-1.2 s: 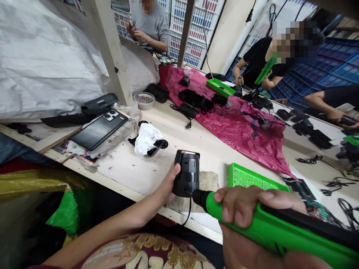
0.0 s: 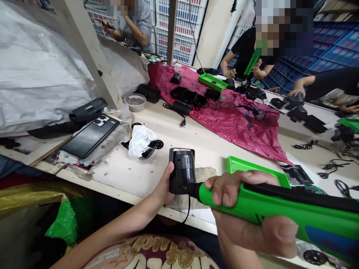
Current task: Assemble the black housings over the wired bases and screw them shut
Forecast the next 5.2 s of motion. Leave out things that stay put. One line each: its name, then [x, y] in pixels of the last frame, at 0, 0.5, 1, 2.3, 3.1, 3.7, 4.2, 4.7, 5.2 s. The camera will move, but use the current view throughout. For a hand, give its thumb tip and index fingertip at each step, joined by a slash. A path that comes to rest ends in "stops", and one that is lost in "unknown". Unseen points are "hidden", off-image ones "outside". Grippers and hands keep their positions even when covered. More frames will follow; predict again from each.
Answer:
green electric screwdriver: hidden [290, 169] [250, 131] stops
black housing cover: [182, 171] [182, 171] [186, 172] [208, 160] [204, 159] stops
black wired base with cord: [182, 174] [182, 174] [182, 177] [173, 169] [176, 171] [177, 173] [179, 172] [179, 169] [179, 169]
left hand: [172, 162]/[189, 164] [167, 158]/[188, 164] [168, 158]/[185, 156] [163, 154]/[184, 155] unknown
right hand: [293, 226]/[254, 182] [263, 169]/[265, 155] [179, 179]/[196, 156] [202, 159]/[217, 151] [197, 161]/[213, 150] [207, 162]/[216, 155] [209, 170]/[219, 160] [198, 192]/[212, 174] [179, 199]/[189, 179]

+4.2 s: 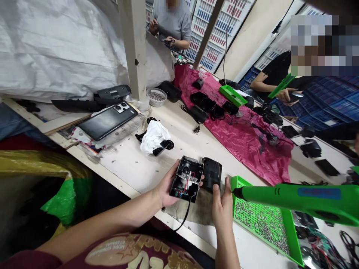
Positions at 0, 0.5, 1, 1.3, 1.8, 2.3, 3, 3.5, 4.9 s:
left hand: [182, 160]/[198, 165] [181, 161]/[195, 165] [185, 163]/[196, 163] [179, 157]/[197, 168] [176, 158]/[193, 163] [180, 160]/[197, 166] [182, 162]/[198, 168] [180, 159]/[196, 169] [173, 196]/[187, 198]
right hand: [215, 185]/[226, 176] [203, 207]/[222, 192] [182, 208]/[196, 190] [189, 207]/[194, 189] [190, 206]/[192, 190] [201, 200]/[206, 181] [199, 195]/[203, 179] [188, 206]/[199, 189] [194, 181]/[198, 190]

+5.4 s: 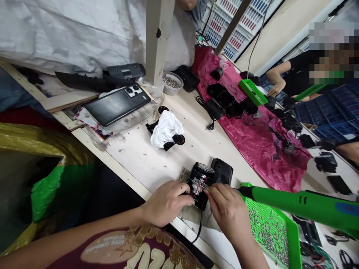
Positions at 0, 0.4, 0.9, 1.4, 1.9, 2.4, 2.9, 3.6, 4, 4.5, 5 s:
right hand: [207, 193]/[206, 196] [206, 192]/[205, 193] [206, 191]/[205, 195] [208, 191]/[205, 191] [205, 186]/[206, 190] [205, 187]/[205, 193] [227, 190]/[221, 186] [206, 186]/[205, 192] [219, 204]/[219, 192] [201, 214]/[200, 203] [206, 207]/[200, 199]

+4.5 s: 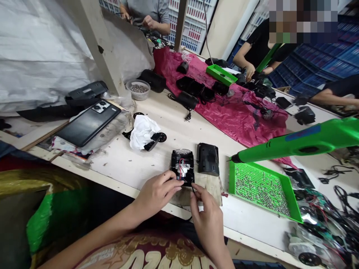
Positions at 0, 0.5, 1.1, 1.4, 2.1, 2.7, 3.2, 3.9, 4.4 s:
black wired base with cord: [182, 167] [181, 167] [181, 166] [182, 168] [180, 173] [176, 169] [175, 169] [176, 173] [172, 171]
left hand: [177, 186]/[182, 183] [178, 188]/[183, 185] [179, 187]/[184, 183] [168, 174]/[171, 164] [165, 159]/[179, 153] [161, 157]/[178, 158] [161, 158]/[173, 156] [163, 160]/[181, 162] [159, 157]/[178, 159]
right hand: [193, 194]/[191, 186] [195, 187]/[191, 183] [192, 192]/[188, 182] [199, 184]/[198, 175] [194, 183]/[188, 176] [194, 186]/[189, 177] [209, 175]/[218, 165] [196, 166]/[217, 156] [199, 181]/[222, 162]

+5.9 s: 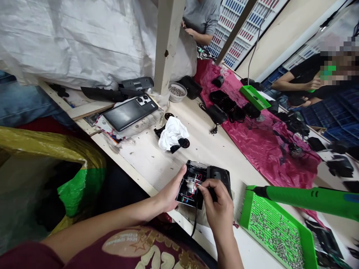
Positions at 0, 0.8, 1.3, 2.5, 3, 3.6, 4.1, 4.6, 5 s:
black housing cover: [220, 179] [220, 187] [220, 187] [206, 189] [202, 187] [205, 190] [202, 188] [203, 188] [205, 189]
left hand: [186, 162]/[201, 176] [180, 161]/[196, 168] [179, 162]/[194, 168] [185, 173]/[197, 165] [184, 170]/[198, 165] [210, 209]/[199, 166] [194, 183]/[200, 166] [204, 194]/[200, 171] [213, 202]/[202, 170]
right hand: [202, 185]/[203, 190] [221, 195]/[228, 186] [217, 196]/[229, 186] [196, 208]/[225, 189] [196, 205]/[219, 186] [204, 208]/[218, 188] [190, 207]/[221, 183] [189, 204]/[220, 185] [192, 206]/[221, 187]

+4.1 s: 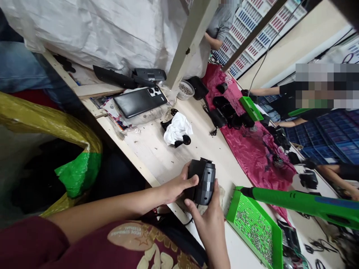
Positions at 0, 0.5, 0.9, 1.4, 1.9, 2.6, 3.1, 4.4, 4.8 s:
black housing cover: [203, 182] [203, 181] [204, 183] [203, 187] [198, 173] [201, 183] [207, 196] [213, 201] [210, 200]
black wired base with cord: [192, 179] [193, 179] [195, 181] [193, 187] [196, 177] [199, 186] [204, 199] [212, 203] [208, 202]
left hand: [199, 175]/[200, 162] [207, 186]/[200, 167] [212, 195]/[202, 166] [206, 200]/[206, 172] [199, 175]/[201, 175] [205, 189]/[203, 178] [211, 210]/[211, 187] [220, 214]/[209, 179] [215, 210]/[207, 182]
right hand: [188, 198]/[218, 180] [188, 195]/[217, 181] [190, 197]/[217, 183] [208, 202]/[207, 187] [217, 200]/[217, 184] [222, 202]/[217, 192] [223, 186]/[215, 169] [229, 192]/[224, 174] [240, 190]/[221, 175]

